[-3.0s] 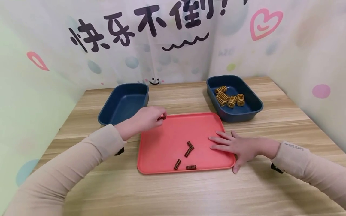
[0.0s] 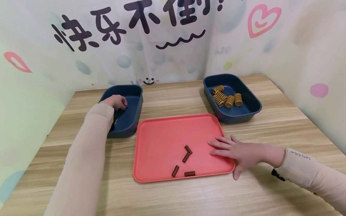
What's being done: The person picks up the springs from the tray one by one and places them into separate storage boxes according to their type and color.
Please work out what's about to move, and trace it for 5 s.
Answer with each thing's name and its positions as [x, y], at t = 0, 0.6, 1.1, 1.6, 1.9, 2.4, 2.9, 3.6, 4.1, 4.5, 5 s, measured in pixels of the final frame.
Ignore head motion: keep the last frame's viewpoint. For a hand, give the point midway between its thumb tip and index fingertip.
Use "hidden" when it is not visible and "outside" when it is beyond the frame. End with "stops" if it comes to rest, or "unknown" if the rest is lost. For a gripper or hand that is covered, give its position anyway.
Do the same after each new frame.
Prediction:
small brown spring: [188, 149] [188, 149] [188, 149] [188, 149] [188, 149] [189, 149] [187, 148] [179, 135] [166, 118] [158, 110] [144, 96]
left hand: [125, 108] [125, 100] [144, 93] [180, 126] [189, 147] [189, 150] [187, 149] [181, 136] [169, 119] [160, 111] [145, 99]

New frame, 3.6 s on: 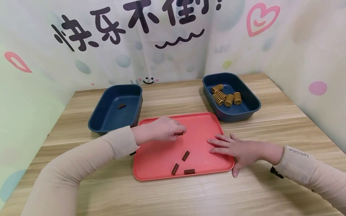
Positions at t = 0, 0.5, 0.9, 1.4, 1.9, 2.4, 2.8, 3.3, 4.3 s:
small brown spring: [178, 133] [166, 117] [157, 108] [144, 95] [133, 93] [129, 95] [131, 98] hidden hidden
left hand: [181, 135] [168, 118] [160, 110] [144, 98] [133, 95] [130, 98] [131, 101] [131, 104] [130, 107]

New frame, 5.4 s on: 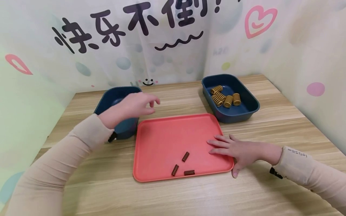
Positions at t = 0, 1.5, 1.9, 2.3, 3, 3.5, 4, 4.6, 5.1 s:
small brown spring: [175, 170] [176, 170] [174, 167] [174, 166] [174, 164] [174, 164] [172, 155] [164, 140] [157, 127]
left hand: [157, 108] [176, 172] [175, 169] [174, 168] [174, 167] [174, 167] [172, 159] [165, 143] [158, 128]

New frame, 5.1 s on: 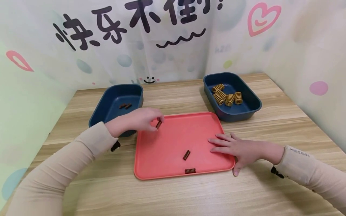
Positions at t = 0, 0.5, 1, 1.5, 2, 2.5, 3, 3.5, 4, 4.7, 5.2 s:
small brown spring: [158, 125] [147, 111] [136, 103] [130, 99] [131, 100] [132, 102] [132, 105] stops
left hand: [160, 126] [149, 112] [137, 103] [131, 99] [132, 101] [134, 104] [133, 106] [132, 100] [141, 92] [174, 121] [186, 145]

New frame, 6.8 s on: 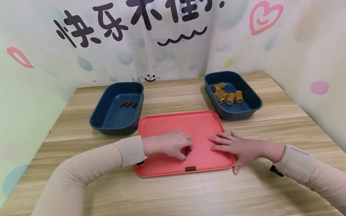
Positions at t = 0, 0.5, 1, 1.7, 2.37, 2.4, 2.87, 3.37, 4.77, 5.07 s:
small brown spring: [188, 152] [186, 150] [182, 145] [168, 129] [156, 116] [156, 115] [146, 105] [134, 103] [125, 105] [126, 105]
left hand: [187, 155] [185, 153] [180, 149] [168, 133] [157, 119] [157, 118] [146, 108] [135, 104] [127, 106] [126, 106]

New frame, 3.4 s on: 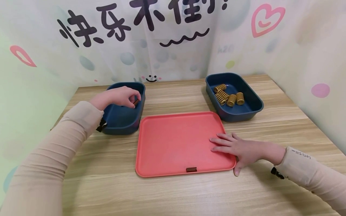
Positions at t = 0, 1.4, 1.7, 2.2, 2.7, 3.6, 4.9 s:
small brown spring: [136, 103] [127, 105] [127, 105] [129, 108] stops
left hand: [137, 104] [128, 106] [128, 106] [129, 110] [128, 110] [136, 99] [175, 131]

